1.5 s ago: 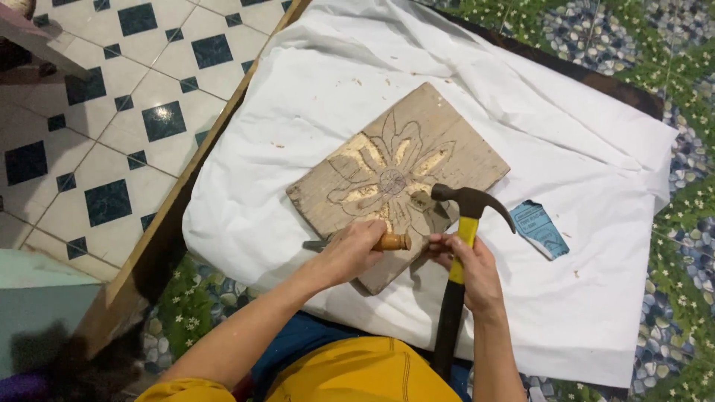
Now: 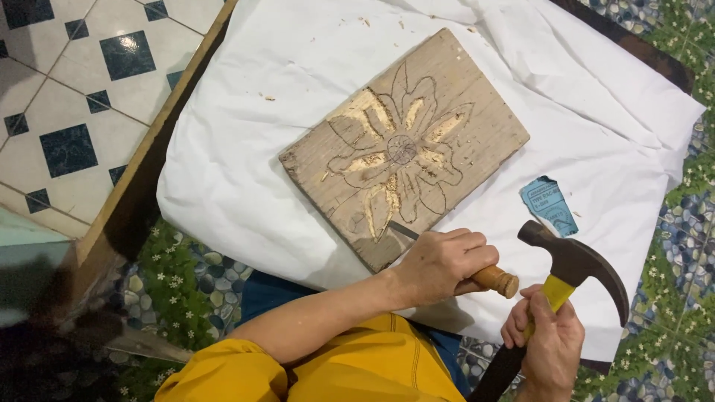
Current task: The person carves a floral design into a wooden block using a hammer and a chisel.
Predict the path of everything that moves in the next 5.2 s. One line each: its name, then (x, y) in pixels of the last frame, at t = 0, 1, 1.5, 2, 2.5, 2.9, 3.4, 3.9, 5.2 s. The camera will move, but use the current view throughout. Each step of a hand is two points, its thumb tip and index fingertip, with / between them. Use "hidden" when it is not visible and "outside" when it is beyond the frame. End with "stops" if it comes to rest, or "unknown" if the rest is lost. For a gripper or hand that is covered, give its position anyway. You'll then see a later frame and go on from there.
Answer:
chisel with wooden handle: (452, 257) (458, 240) (447, 237) (373, 223) (337, 224) (333, 219) (431, 271) (449, 265) (454, 251)
claw hammer with yellow and black handle: (550, 299) (585, 328) (557, 315) (551, 314) (518, 298) (518, 298) (526, 295) (530, 292) (579, 338)
left hand: (493, 284)/(484, 266) (498, 254)/(483, 250) (480, 248)/(476, 240) (428, 228)/(438, 226) (364, 229)/(375, 223) (362, 230)/(362, 225) (487, 303)/(454, 286) (487, 289)/(483, 272) (493, 276)/(488, 264)
right hand: (540, 290)/(528, 289) (561, 313)/(552, 322) (534, 303)/(533, 311) (535, 308)/(531, 311) (504, 294)/(498, 296) (504, 293)/(498, 294) (512, 290)/(505, 294) (521, 289)/(512, 290) (549, 322)/(548, 327)

